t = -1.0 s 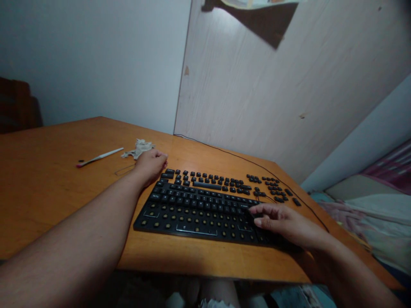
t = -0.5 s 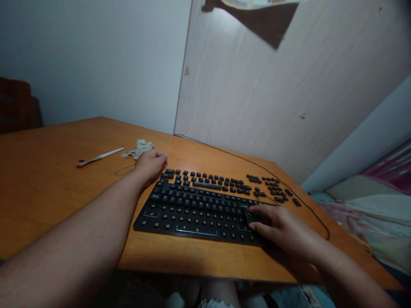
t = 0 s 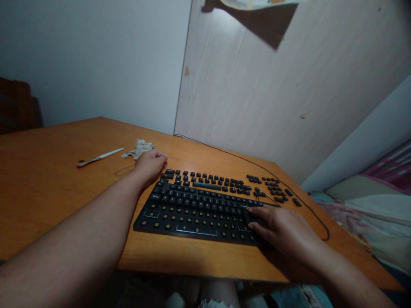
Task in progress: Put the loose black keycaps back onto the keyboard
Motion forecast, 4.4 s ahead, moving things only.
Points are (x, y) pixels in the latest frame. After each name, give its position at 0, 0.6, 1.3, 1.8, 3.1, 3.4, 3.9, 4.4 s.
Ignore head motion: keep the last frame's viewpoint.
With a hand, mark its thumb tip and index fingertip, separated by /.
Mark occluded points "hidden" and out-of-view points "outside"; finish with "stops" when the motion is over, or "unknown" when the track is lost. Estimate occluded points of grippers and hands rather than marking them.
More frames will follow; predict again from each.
right hand: (254, 223)/(247, 211) (254, 221)/(248, 214) (256, 223)/(247, 216) (257, 227)/(248, 221) (259, 228)/(249, 223) (258, 228)/(249, 222) (255, 224)/(248, 216) (253, 225)/(248, 215)

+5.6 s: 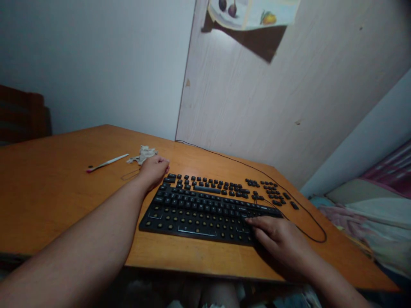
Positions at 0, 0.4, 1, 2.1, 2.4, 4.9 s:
left hand: (170, 164)/(169, 167) (169, 165)/(167, 168) (168, 165)/(166, 167) (155, 171)/(154, 172) (155, 174)/(154, 177) (170, 178)/(171, 176)
right hand: (258, 229)/(246, 223) (260, 230)/(247, 222) (257, 225)/(243, 218) (281, 222)/(273, 216) (286, 224)/(280, 218) unknown

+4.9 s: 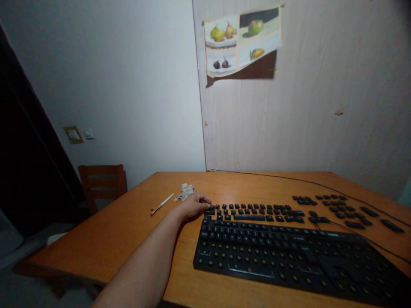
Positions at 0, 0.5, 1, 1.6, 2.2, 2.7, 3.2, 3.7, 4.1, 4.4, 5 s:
black Caps Lock keycap: (211, 207) (211, 207) (211, 206) (210, 198) (212, 203) (214, 208) (208, 234) (205, 240) stops
left hand: (210, 209)/(211, 206) (210, 208)/(211, 208) (211, 207)/(210, 209) (210, 200)/(206, 200) (213, 204)/(211, 201) (214, 206)/(212, 205) (212, 202)/(211, 203) stops

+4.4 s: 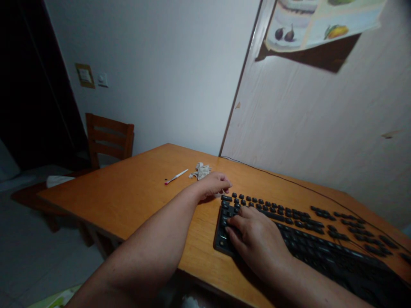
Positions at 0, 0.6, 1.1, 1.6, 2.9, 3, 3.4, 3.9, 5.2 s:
right hand: (231, 228)/(231, 232) (233, 230)/(232, 234) (231, 230)/(230, 234) (236, 239)/(227, 233) (234, 237)/(226, 241) (235, 236)/(227, 242) (249, 239)/(234, 235) (241, 240)/(226, 237) (242, 194)/(242, 192)

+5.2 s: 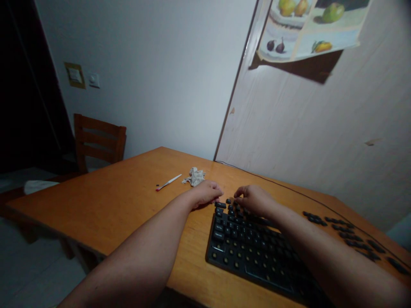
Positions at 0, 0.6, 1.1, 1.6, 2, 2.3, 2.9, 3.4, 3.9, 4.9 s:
small black letter keycap: (229, 201) (228, 201) (229, 201) (232, 199) (232, 226) (231, 234) (229, 237) stops
right hand: (236, 200)/(236, 199) (231, 203)/(230, 201) (230, 204)/(230, 201) (235, 201)/(234, 199) (240, 233)/(236, 231) (237, 243)/(235, 241) (236, 243)/(235, 245) (236, 243)/(235, 246) (239, 245)/(238, 253) (240, 262)/(229, 242)

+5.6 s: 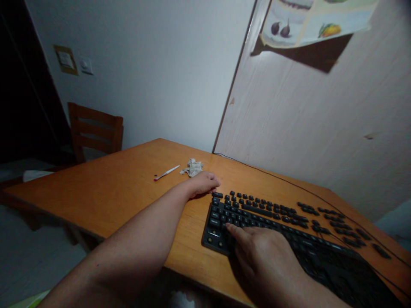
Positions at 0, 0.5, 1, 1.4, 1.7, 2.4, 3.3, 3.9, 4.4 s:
small black letter keycap: (232, 192) (232, 192) (232, 192) (232, 192) (232, 192) (232, 192) (232, 192) (235, 218) (233, 226)
right hand: (242, 245)/(227, 232) (241, 244)/(226, 234) (242, 243)/(226, 232) (247, 201)/(244, 203) (244, 194)/(242, 194) (233, 195)/(234, 194) (234, 194)/(233, 193) (240, 224)/(237, 224) (239, 232)/(234, 232)

